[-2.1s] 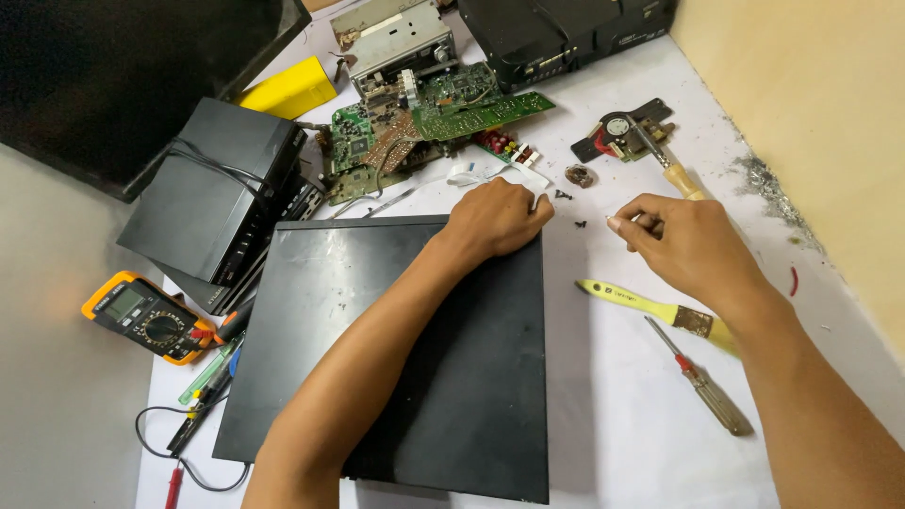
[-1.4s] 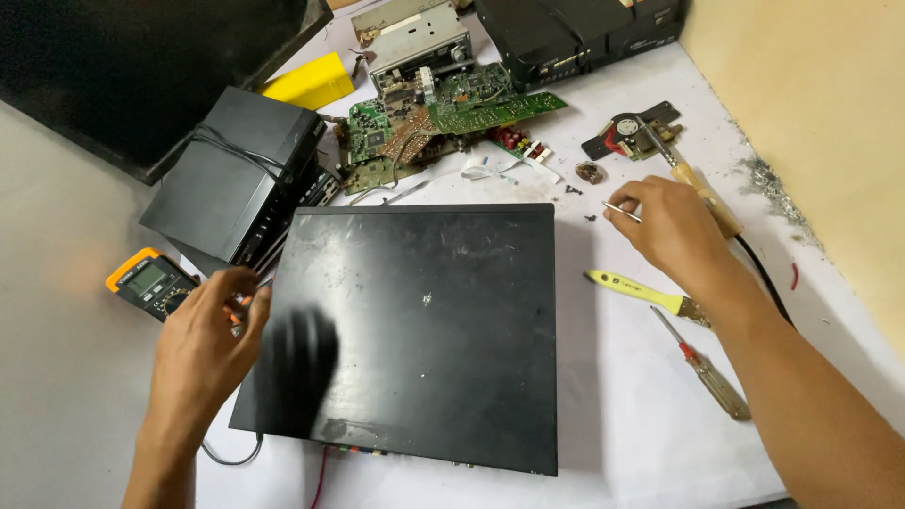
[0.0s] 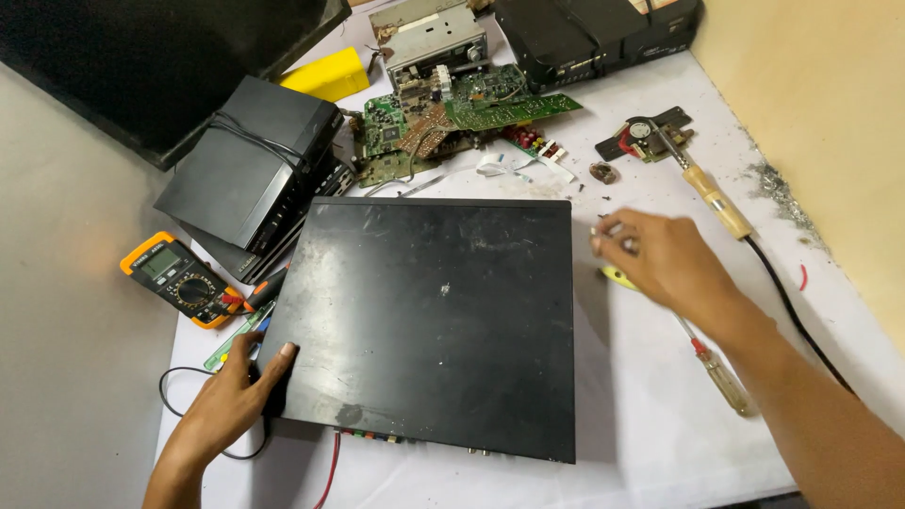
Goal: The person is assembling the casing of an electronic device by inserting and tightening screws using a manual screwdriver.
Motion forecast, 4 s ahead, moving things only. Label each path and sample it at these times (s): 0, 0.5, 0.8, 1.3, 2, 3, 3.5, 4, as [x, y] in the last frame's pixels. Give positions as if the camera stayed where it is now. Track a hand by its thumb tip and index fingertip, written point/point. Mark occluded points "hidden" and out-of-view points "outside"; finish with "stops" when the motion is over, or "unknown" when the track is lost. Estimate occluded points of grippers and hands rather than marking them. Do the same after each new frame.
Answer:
large black DVD player: [430, 322] [431, 318] [431, 316] [466, 314] [491, 316] [479, 316] stops
black-handled screwdriver: [622, 240] [602, 451] [616, 446] [685, 386] [706, 353] [494, 358] [527, 339] [524, 348]
left hand: [289, 346]/[263, 338] [294, 344]/[261, 338] [284, 340]/[253, 335] [327, 386]/[336, 372] [370, 403]/[315, 451] [288, 302]/[286, 294] [331, 296]/[326, 289] [324, 299]/[316, 297]
right hand: [592, 247]/[598, 240] [568, 440]/[569, 435] [575, 432]/[574, 430] [640, 372]/[635, 367] [657, 331]/[659, 309] [462, 362]/[454, 345] [494, 339]/[488, 333] [490, 347]/[480, 338]

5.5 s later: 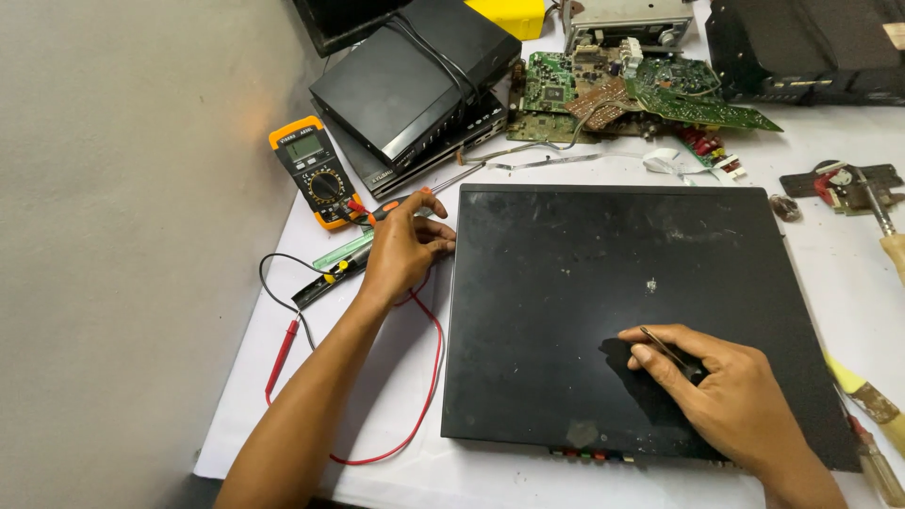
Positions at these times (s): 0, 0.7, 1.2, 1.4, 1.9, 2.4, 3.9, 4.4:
right hand: [641, 352]/[624, 338] [640, 352]/[623, 338] [640, 353]/[622, 337] [638, 356]/[621, 339] [640, 356]/[623, 337] [640, 355]/[620, 336] [641, 356]/[621, 337] [652, 345]/[628, 316]

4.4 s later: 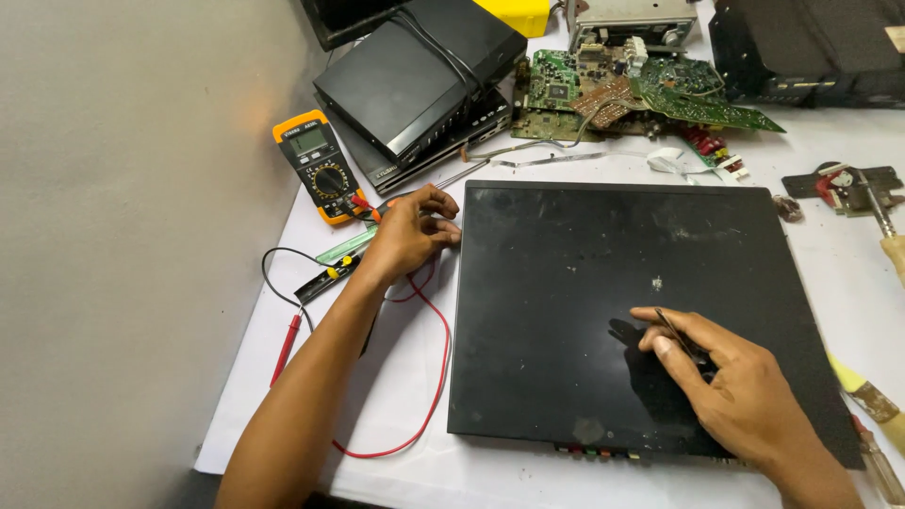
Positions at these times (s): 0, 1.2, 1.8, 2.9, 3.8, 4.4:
black-handled screwdriver: [693, 356] [724, 360] [903, 474] [444, 163] [402, 226] [404, 236]
left hand: [458, 235]/[451, 213] [452, 236]/[455, 224] [455, 221]/[453, 221] [361, 256]/[376, 266] [395, 226]/[388, 213] [396, 243]/[387, 220]
right hand: [658, 341]/[634, 313] [695, 358]/[671, 322] [862, 429]/[861, 415] [444, 199]/[424, 144] [417, 234]/[386, 207] [430, 239]/[410, 224]

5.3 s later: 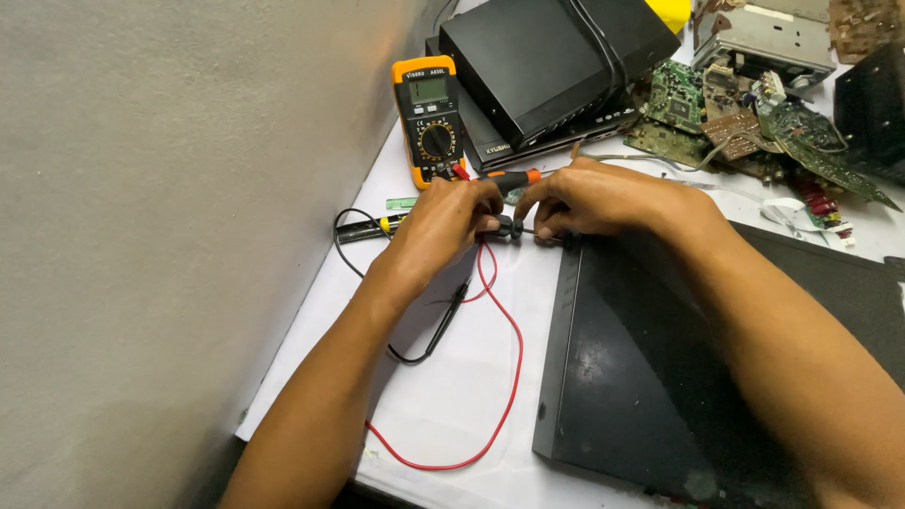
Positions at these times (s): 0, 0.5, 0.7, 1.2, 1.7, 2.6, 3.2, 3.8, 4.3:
left hand: [495, 222]/[499, 212] [488, 224]/[502, 229] [480, 223]/[501, 227] [484, 225]/[502, 223] [489, 225]/[505, 215] [501, 238]/[494, 228] [504, 246]/[511, 218] [514, 227]/[507, 219] [505, 231]/[501, 215]
right hand: [541, 237]/[519, 227] [552, 237]/[526, 231] [557, 235]/[533, 230] [555, 238]/[534, 227] [555, 236]/[539, 226] [522, 239]/[525, 214] [518, 231]/[524, 231] [523, 247]/[523, 219] [524, 250]/[527, 224]

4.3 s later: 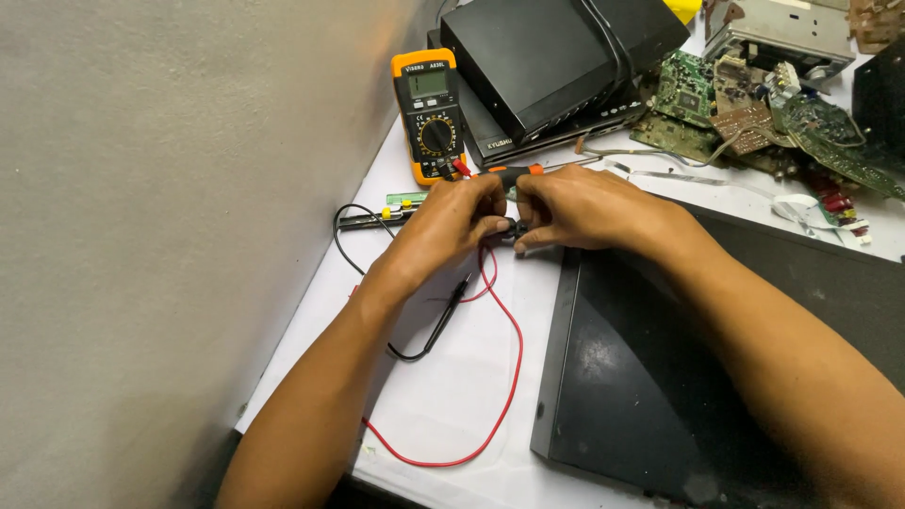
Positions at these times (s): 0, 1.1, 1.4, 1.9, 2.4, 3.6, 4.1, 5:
left hand: [505, 227]/[501, 211] [509, 226]/[512, 208] [502, 216]/[496, 205] [511, 227]/[508, 203] [509, 238]/[514, 201] [510, 224]/[516, 197] [502, 229]/[507, 202] [500, 242]/[508, 203]
right hand: [523, 247]/[527, 220] [518, 228]/[524, 220] [524, 238]/[526, 209] [517, 241]/[526, 215] [516, 240]/[524, 216] [515, 239]/[520, 212] [515, 236]/[527, 219] [509, 241]/[514, 206]

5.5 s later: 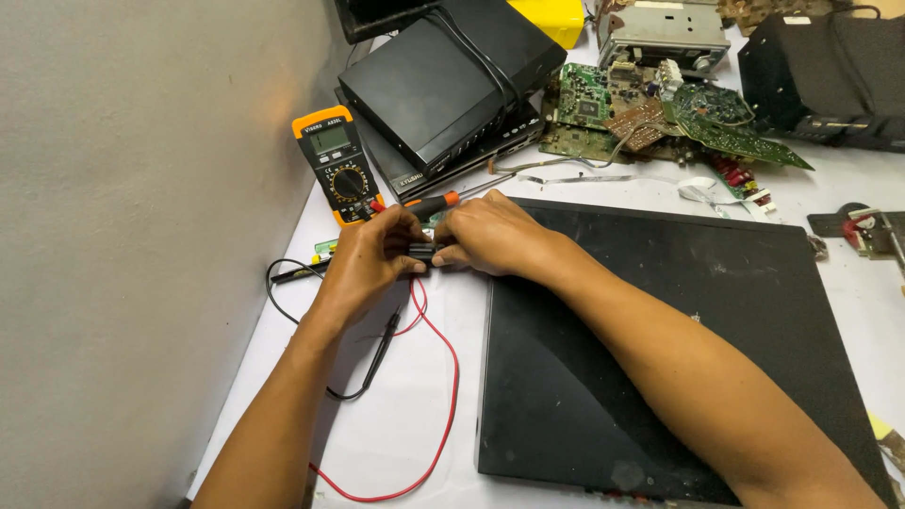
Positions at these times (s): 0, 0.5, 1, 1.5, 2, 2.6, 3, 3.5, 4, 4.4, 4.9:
large black DVD player: [665, 348] [665, 348] [665, 348] [665, 348] [645, 343] [661, 347] [649, 353] [628, 366] [621, 369] [606, 348] [580, 306]
black-handled screwdriver: [423, 250] [423, 256] [444, 224] outside outside outside outside [863, 502] [862, 492] [871, 416] [841, 298]
left hand: [425, 272]/[422, 235] [426, 276]/[425, 244] [383, 206]/[396, 174] [496, 301]/[483, 316] [534, 368]/[489, 361] [515, 369]/[489, 317] [503, 356]/[505, 347] [487, 377]/[498, 365] [477, 384]/[491, 370] [476, 409]/[478, 374] [478, 376]/[451, 397]
right hand: [437, 258]/[447, 251] [438, 265]/[451, 251] [467, 242]/[462, 230] [879, 500]/[888, 481] [851, 487]/[845, 479] outside/[895, 453] [876, 498]/outside [846, 482]/outside [849, 495]/[839, 504] [871, 416]/[877, 443] [842, 255]/[842, 278]

